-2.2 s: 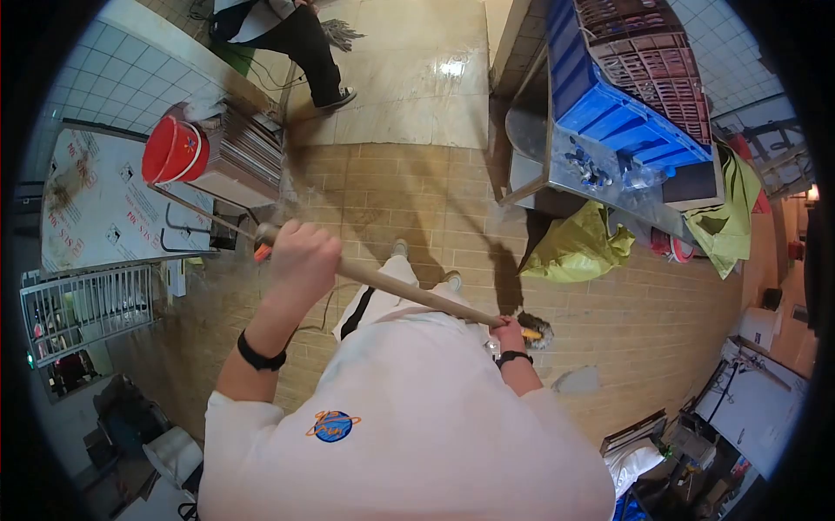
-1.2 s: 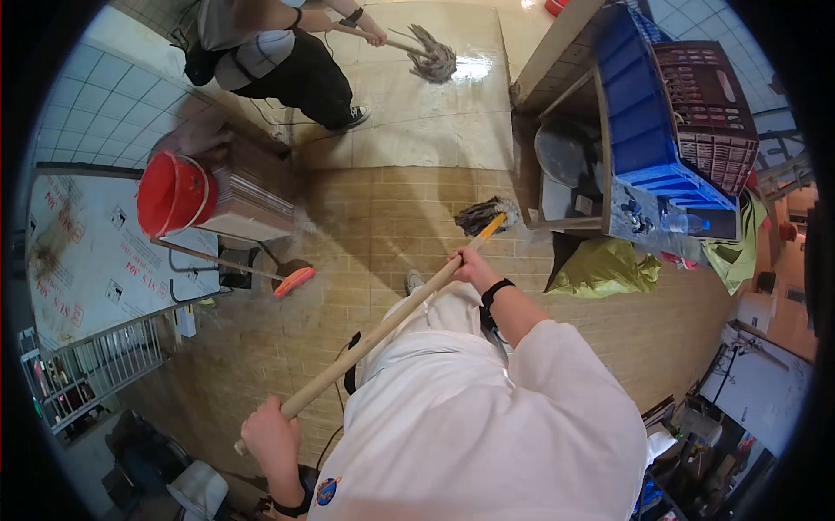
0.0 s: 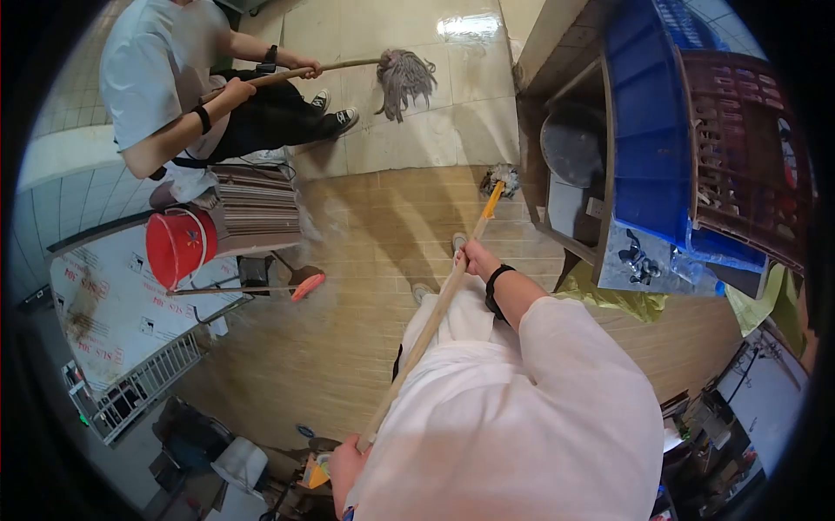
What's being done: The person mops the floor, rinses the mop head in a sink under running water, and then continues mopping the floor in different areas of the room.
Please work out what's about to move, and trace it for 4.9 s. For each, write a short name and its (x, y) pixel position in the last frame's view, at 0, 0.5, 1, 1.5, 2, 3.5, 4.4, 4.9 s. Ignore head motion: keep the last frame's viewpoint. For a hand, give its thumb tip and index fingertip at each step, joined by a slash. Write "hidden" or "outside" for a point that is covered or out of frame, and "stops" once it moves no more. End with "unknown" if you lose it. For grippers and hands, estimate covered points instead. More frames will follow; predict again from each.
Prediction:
wooden string mop with orange collar: (441, 302) (439, 263) (428, 242) (454, 184) (497, 118) (493, 314) (457, 244) (469, 131)
left hand: (376, 447)/(360, 443) (388, 426)/(379, 419) (399, 371)/(385, 359) (450, 248)/(445, 246) (495, 180)/(482, 153) (511, 401)/(513, 401) (459, 310)/(454, 305) (473, 205)/(463, 199)
right hand: (460, 245)/(460, 248) (449, 231)/(444, 233) (542, 287)/(535, 289) (556, 384)/(554, 379) (553, 417)/(552, 412) (634, 351)/(629, 346) (602, 351)/(599, 346) (457, 158)/(462, 159)

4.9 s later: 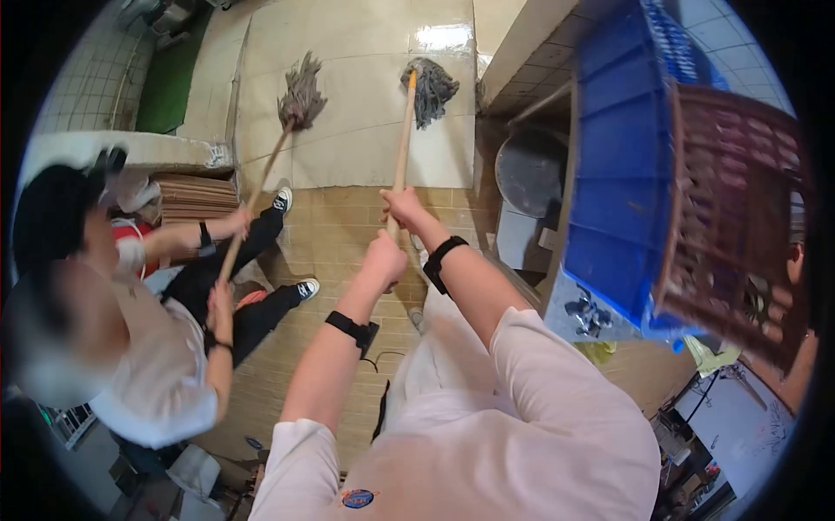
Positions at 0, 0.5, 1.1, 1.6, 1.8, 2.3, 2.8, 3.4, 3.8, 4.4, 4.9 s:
wooden string mop with orange collar: (402, 163) (423, 134) (414, 354) (424, 415) (432, 423) (455, 468) (459, 510) outside outside outside (249, 513)
left hand: (396, 252)/(386, 244) (438, 229)/(436, 222) (412, 444)/(412, 429) (424, 508)/(413, 494) (433, 505)/(422, 491) outside outside outside outside outside outside
right hand: (387, 193)/(394, 193) (420, 168)/(436, 144) (403, 363)/(411, 371) (420, 375)/(420, 376) (427, 370)/(426, 371) (433, 378)/(437, 386) (423, 447)/(429, 450) (362, 504)/(366, 506) (327, 471)/(330, 475) (265, 470)/(267, 475) (226, 466)/(228, 472)

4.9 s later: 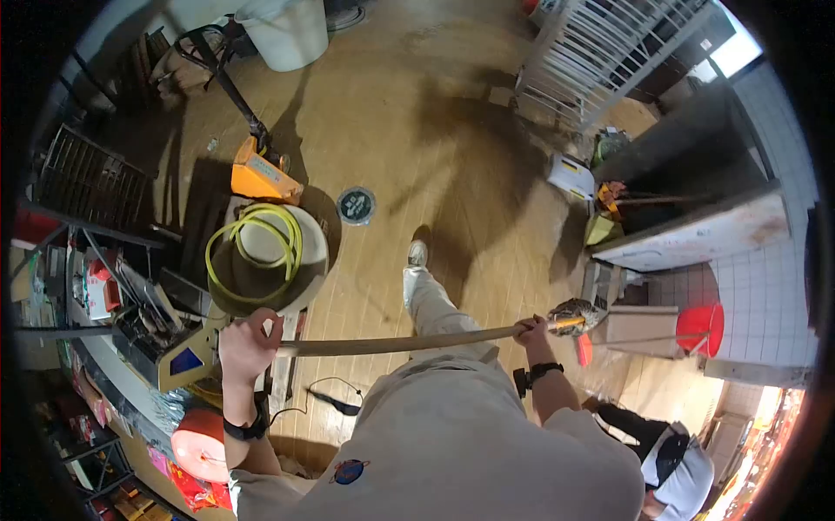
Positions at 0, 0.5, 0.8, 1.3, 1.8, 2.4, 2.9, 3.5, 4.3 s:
wooden string mop with orange collar: (437, 341) (415, 140) (385, 61) (378, 8) outside outside outside outside outside
left hand: (276, 321)/(271, 323) (287, 65)/(283, 67) (305, 10)/(301, 15) outside outside outside outside outside outside
right hand: (535, 315)/(537, 326) (514, 184)/(515, 188) (489, 115)/(487, 114) (457, 62)/(454, 62) (448, 26)/(443, 24) outside (482, 11)/(480, 11) outside (581, 7)/(580, 10)

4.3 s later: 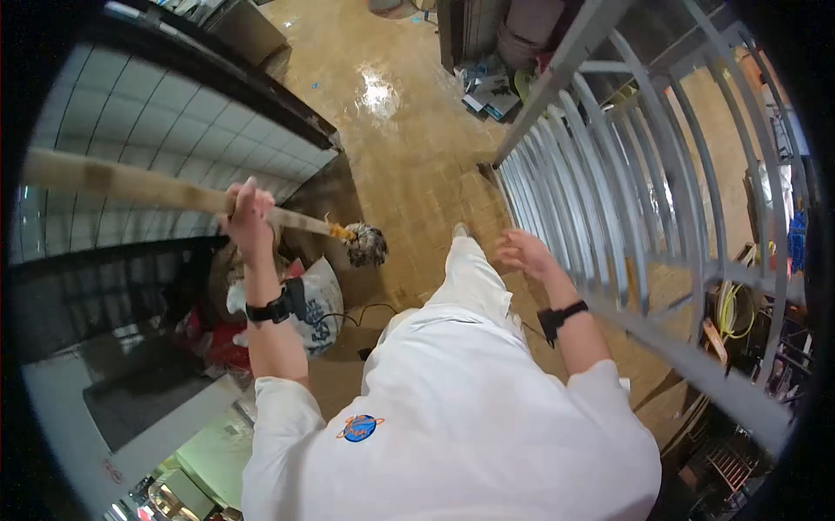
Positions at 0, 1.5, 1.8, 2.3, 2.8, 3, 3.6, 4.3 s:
wooden string mop with orange collar: (248, 207) outside outside outside outside outside outside hidden
left hand: (238, 192)/(248, 187) outside outside outside outside outside unknown
right hand: (509, 234)/(502, 234) outside outside outside outside outside outside outside

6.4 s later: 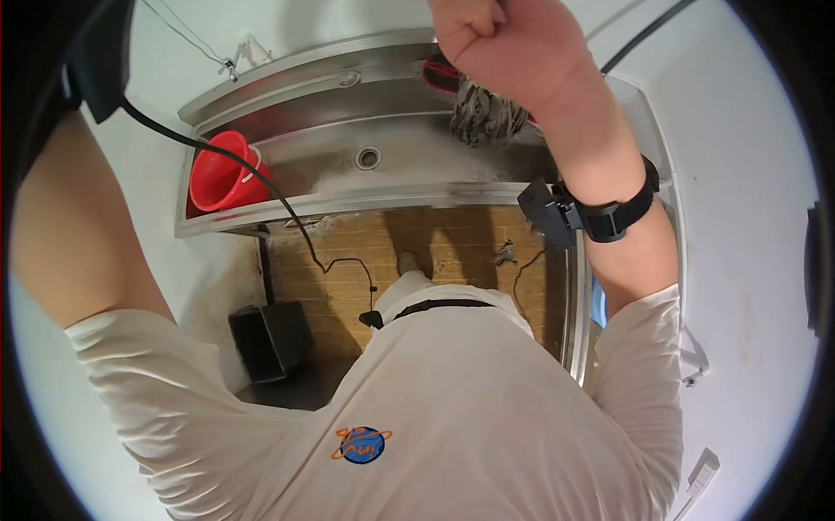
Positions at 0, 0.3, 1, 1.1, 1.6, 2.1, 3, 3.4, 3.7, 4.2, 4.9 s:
wooden string mop with orange collar: hidden (340, 27) (278, 57) (280, 64) (290, 83) (304, 149) (243, 190) (283, 201) (284, 184) (291, 185) (254, 179)

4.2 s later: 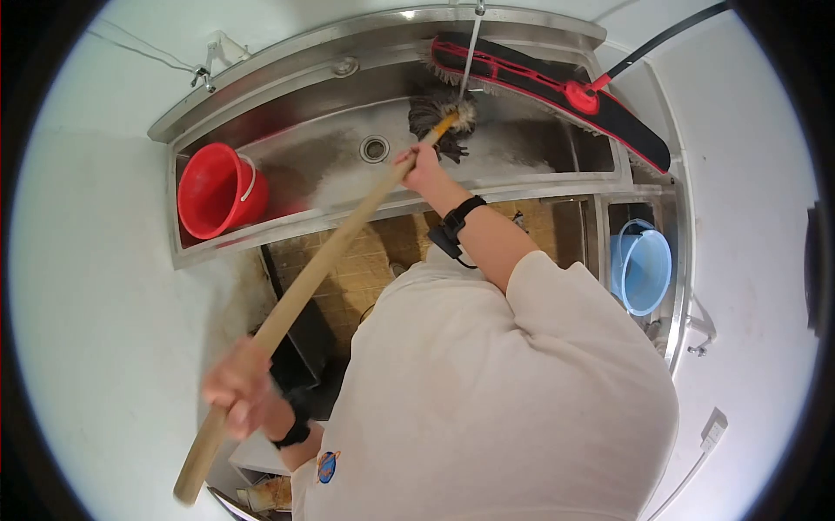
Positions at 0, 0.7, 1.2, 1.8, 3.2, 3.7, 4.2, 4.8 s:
wooden string mop with orange collar: (342, 238) (312, 259) (317, 284) (331, 279) (310, 269) (327, 286) (326, 271) (318, 281)
left hand: (239, 413)/(241, 410) (210, 500)/(215, 492) (218, 438)/(225, 435) (253, 424)/(247, 418) (202, 514)/(207, 499) (243, 466)/(237, 456) (238, 450)/(238, 443) outside/(234, 513)
right hand: (411, 140)/(413, 148) (393, 140)/(403, 159) (405, 164)/(410, 172) (413, 160)/(415, 167) (385, 141)/(394, 151) (410, 153)/(415, 160) (402, 146)/(405, 153) (402, 136)/(414, 154)

